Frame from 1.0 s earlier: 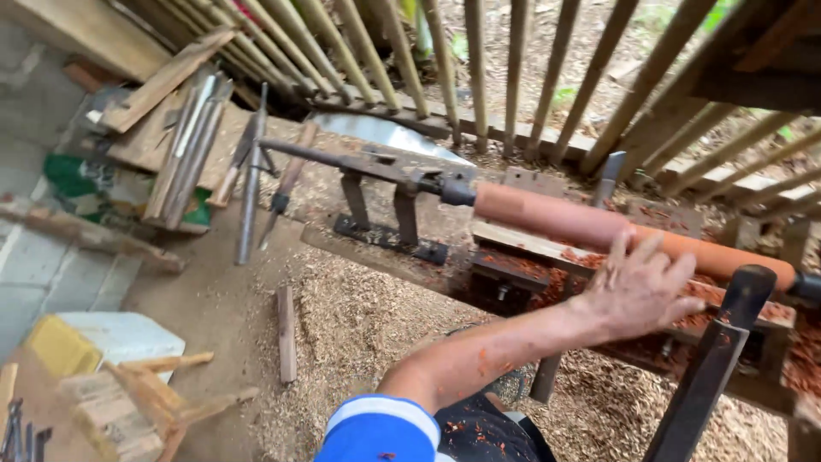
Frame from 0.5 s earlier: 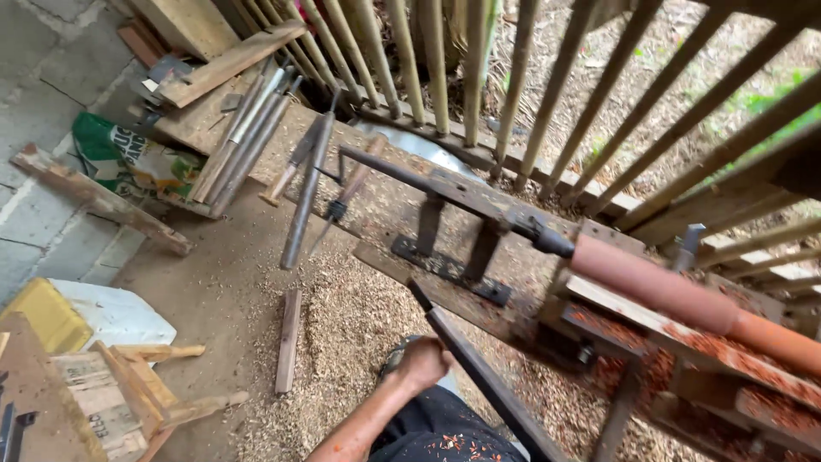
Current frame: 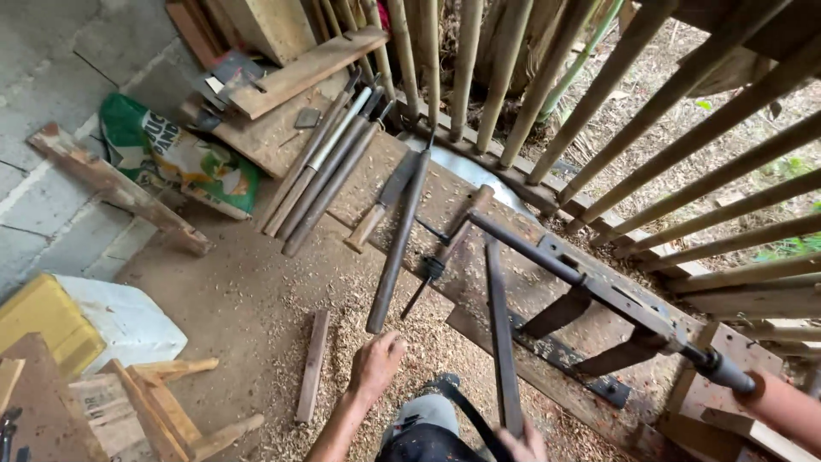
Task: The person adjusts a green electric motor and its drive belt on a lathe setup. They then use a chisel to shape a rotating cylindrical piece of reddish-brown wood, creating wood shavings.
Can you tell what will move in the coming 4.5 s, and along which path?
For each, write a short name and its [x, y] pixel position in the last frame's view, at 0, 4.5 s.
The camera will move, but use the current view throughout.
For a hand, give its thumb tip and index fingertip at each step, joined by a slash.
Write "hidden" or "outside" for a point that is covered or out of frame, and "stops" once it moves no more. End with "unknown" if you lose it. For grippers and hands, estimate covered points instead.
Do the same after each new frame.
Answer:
narrow chisel with long round dark handle: [336, 184] outside
left hand: [404, 344]/[402, 346] outside

